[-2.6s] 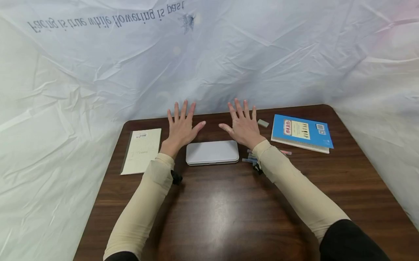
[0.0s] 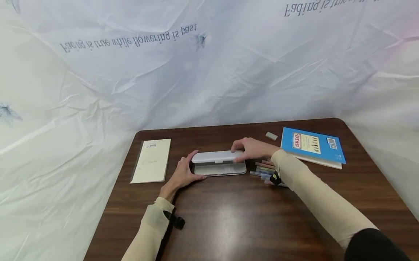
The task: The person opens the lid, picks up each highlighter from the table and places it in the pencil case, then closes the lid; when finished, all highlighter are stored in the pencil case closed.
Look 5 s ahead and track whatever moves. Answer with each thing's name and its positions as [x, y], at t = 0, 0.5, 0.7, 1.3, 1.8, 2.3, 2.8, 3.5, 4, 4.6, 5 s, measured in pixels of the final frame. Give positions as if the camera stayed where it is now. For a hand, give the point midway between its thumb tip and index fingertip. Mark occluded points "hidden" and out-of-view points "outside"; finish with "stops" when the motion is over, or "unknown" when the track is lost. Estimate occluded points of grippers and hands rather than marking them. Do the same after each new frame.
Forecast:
white pencil case: [219, 162] [220, 156] stops
lilac highlighter: [286, 181] [286, 181] [286, 181] [286, 181] [286, 181] [286, 181] [283, 183] [240, 165] [213, 168] stops
right hand: [234, 158] [237, 135] [239, 135] [240, 157] [244, 155] [290, 182] [299, 188] [253, 168] [225, 168] [224, 169] [262, 173]

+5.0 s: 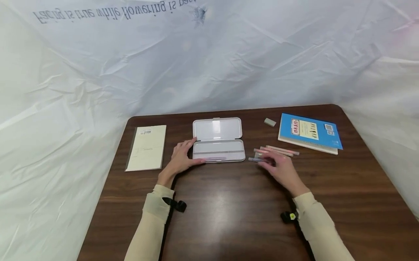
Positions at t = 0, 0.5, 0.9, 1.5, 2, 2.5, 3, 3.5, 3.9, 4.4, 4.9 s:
green highlighter: [278, 168] [276, 168] [273, 165] [235, 154] [212, 154] [212, 154] [213, 154] [209, 154] stops
right hand: [262, 162] [288, 170] [283, 168] [241, 155] [216, 155] [215, 155] [221, 154] [269, 162] [277, 165] [277, 166] [270, 162]

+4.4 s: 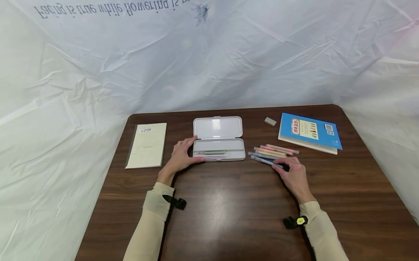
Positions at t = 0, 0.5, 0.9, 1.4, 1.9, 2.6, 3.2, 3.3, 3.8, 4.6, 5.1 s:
blue highlighter: [266, 162] [261, 158] [248, 153] [216, 152] [211, 153] stops
gray-violet highlighter: [264, 157] [264, 157] [264, 157] [264, 157] [264, 157] [264, 157] [264, 157] [274, 159] [284, 162] [282, 162] [257, 153]
right hand: [277, 165] [270, 161] [254, 155] [223, 154] [214, 156] [233, 153] [280, 159] [285, 160] [294, 163] [291, 164] [263, 154]

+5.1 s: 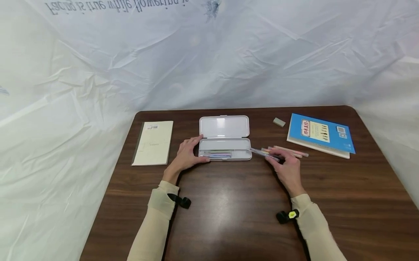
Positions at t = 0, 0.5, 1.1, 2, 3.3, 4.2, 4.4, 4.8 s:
gray-violet highlighter: [264, 154] [235, 146] [219, 148] stops
yellow highlighter: [278, 157] [278, 157] [278, 157] [278, 157] [271, 157] [260, 147] [247, 143] [229, 141]
right hand: [271, 156] [240, 146] [225, 147] [249, 151] [286, 163] [269, 151] [257, 148] [240, 144]

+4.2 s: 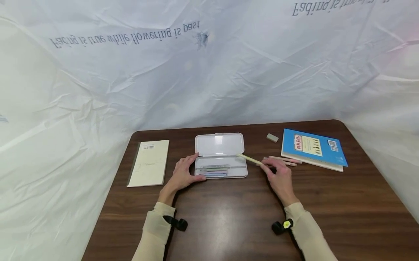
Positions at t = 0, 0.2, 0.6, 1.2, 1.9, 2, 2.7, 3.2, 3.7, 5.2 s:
yellow highlighter: [253, 161] [242, 158] [224, 156] [217, 161] stops
peach highlighter: [273, 168] [273, 168] [273, 168] [273, 168] [273, 168] [273, 168] [273, 168] [273, 168] [273, 168] [258, 162]
right hand: [263, 165] [251, 162] [235, 159] [227, 162] [244, 161] [251, 163] [284, 171] [285, 172] [285, 173] [268, 167]

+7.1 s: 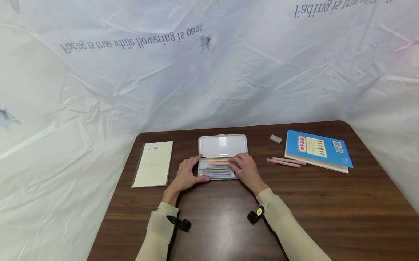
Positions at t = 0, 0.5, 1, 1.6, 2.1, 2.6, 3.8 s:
pink highlighter: [283, 162] [283, 162] [283, 162] [283, 163] [282, 163] [281, 162] [230, 162]
right hand: [229, 165] [232, 163] [249, 157] [294, 163] [295, 167] [292, 168] [240, 166]

